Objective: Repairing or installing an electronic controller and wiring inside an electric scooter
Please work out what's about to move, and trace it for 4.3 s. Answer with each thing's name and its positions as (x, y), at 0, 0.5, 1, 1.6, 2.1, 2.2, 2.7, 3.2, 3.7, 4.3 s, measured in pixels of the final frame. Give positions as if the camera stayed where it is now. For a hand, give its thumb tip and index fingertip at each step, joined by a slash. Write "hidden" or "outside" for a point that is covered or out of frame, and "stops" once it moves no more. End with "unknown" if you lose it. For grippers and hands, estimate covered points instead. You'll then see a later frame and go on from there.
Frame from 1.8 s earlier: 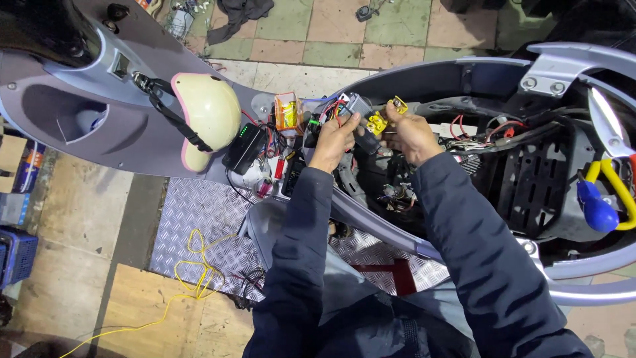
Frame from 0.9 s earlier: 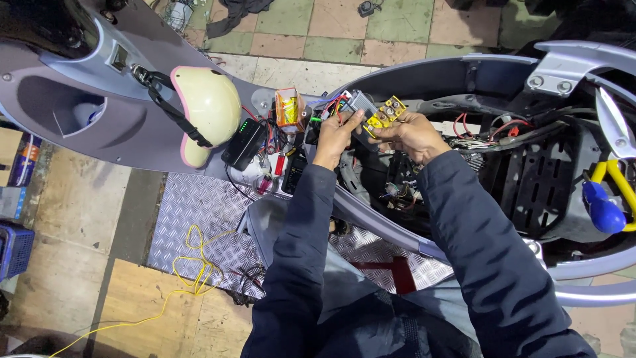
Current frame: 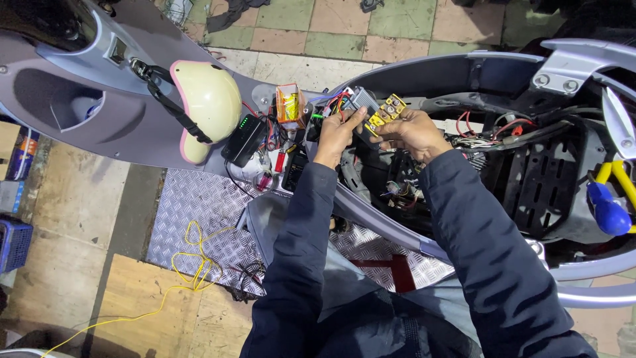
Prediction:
yellow terminal block: (386, 113) (384, 114) (383, 115) (395, 109) (388, 101) (386, 102) (386, 106) (382, 108) (384, 106) (390, 103)
left hand: (365, 107)/(364, 119) (365, 108)/(364, 120) (362, 110)/(360, 123) (338, 106)/(337, 113) (364, 91)/(349, 106) (366, 93)/(353, 107) (362, 98)/(366, 104) (362, 97)/(355, 114) (365, 102)/(364, 112) (369, 114)/(366, 120)
right hand: (372, 131)/(382, 121) (373, 131)/(381, 120) (371, 131)/(380, 121) (381, 117)/(394, 110) (375, 111)/(384, 108) (374, 110)/(381, 110) (374, 115)/(382, 113) (369, 117)/(378, 115) (370, 117)/(381, 114) (376, 119)/(388, 105)

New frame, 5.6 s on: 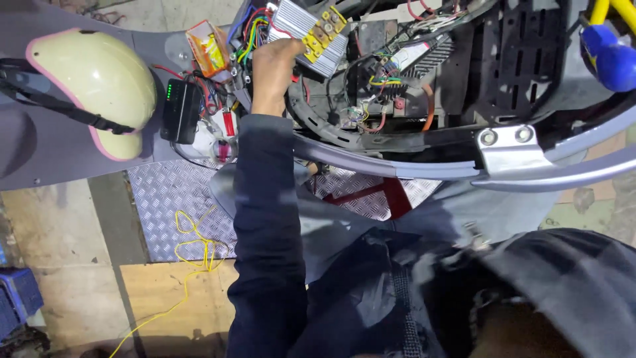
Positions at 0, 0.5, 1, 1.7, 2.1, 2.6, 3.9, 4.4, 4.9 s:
yellow terminal block: (322, 34) (324, 39) (322, 38) (322, 34) (321, 34) (324, 41) (293, 45) (256, 167) (270, 136)
left hand: (303, 46)/(303, 41) (305, 50)/(303, 43) (300, 48)/(305, 49) (305, 48)/(302, 59) (304, 49)/(305, 52) (296, 41)/(284, 69) (245, 133)/(239, 121) (266, 183)/(258, 191) (274, 147)/(271, 151)

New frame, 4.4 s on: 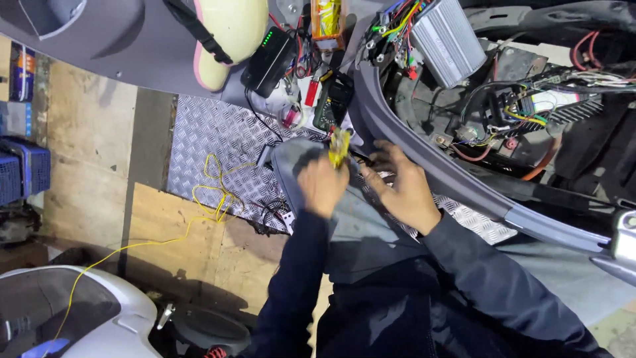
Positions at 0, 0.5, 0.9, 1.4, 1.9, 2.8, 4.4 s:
yellow terminal block: (339, 147) (350, 120) (349, 122) (351, 122) (351, 122) (351, 122) hidden
left hand: (343, 167)/(330, 170) (349, 133)/(344, 135) (341, 119)/(346, 122) (343, 119)/(345, 111) (340, 115)/(338, 109) (340, 119)/(337, 116) (315, 96)/(318, 108)
right hand: (365, 170)/(376, 145) (390, 215)/(395, 203) (387, 216)/(396, 200) (381, 215)/(391, 201) (385, 219)/(391, 205) (385, 221)/(390, 210) unknown

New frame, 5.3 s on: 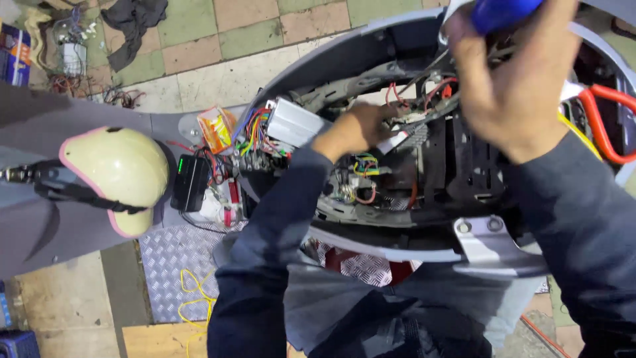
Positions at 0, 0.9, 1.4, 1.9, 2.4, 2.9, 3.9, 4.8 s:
blue-handled screwdriver: (502, 12) (477, 47) (478, 45) (454, 59) (486, 78) (424, 57) (423, 52) (422, 41)
white connector with red wires: (399, 107) (405, 114) (405, 114) (405, 113) (406, 113) (423, 101) (423, 100) (410, 96)
left hand: (393, 134)/(399, 116) (391, 139)/(399, 124) (385, 140)/(401, 120) (396, 136)/(400, 118) (401, 134)/(401, 117) (436, 110)/(416, 103) (423, 101)/(426, 91) (427, 101)/(404, 105)
right hand: (460, 20)/outside (437, 43)/(483, 2) (444, 43)/(490, 25) (418, 39)/(453, 12) (448, 46)/(453, 99) (427, 73)/(455, 47) (420, 90)/(433, 69) (416, 88)/(419, 81)

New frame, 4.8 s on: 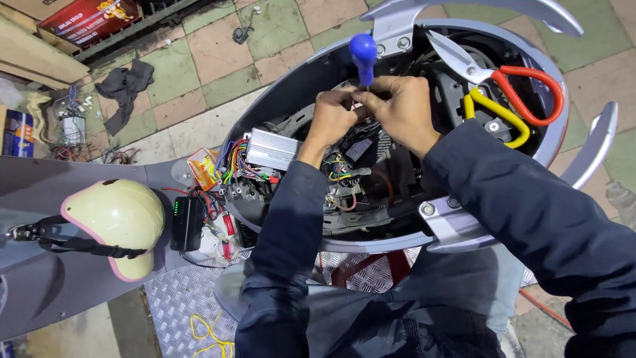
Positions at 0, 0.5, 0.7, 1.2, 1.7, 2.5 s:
blue-handled screwdriver: (364, 58) (371, 55) (358, 56) (365, 49) (374, 45) (385, 13)
white connector with red wires: (356, 101) (361, 108) (357, 109) (360, 110) (367, 103) (367, 112)
left hand: (375, 104)/(357, 111) (372, 114)/(374, 106) (373, 111)/(371, 103) (354, 110)/(362, 113) (373, 117)/(363, 123) (363, 124)/(359, 120)
right hand: (360, 94)/(361, 88) (362, 92)/(356, 81) (354, 96)/(361, 87) (369, 89)/(367, 93) (373, 85)/(374, 89) (380, 68)/(384, 75)

